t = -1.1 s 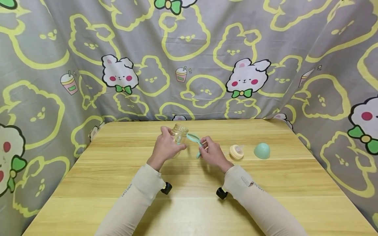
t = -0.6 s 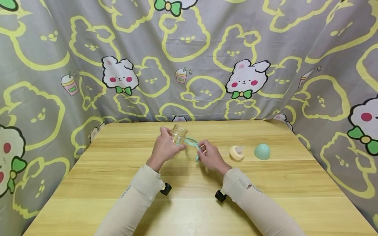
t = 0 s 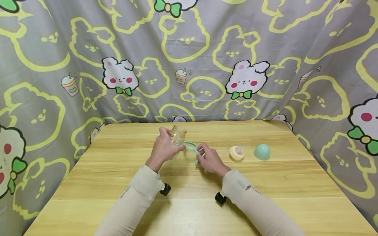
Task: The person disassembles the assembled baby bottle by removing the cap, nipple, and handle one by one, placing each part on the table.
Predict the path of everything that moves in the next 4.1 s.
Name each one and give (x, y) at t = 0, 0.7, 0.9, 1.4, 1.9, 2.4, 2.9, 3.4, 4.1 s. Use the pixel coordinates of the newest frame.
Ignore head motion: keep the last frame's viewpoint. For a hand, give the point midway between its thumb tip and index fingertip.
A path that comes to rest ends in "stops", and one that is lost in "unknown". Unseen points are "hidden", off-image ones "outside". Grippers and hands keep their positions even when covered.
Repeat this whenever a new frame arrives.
clear baby bottle body: (177, 138) (176, 138) (175, 137) (175, 137) (173, 137) (170, 139) (162, 144) (161, 149) (159, 151)
left hand: (177, 140) (177, 140) (176, 139) (174, 139) (173, 140) (171, 139) (162, 142) (161, 145) (159, 148)
right hand: (197, 153) (196, 156) (196, 157) (196, 159) (195, 159) (208, 151) (241, 140) (270, 138) (290, 140)

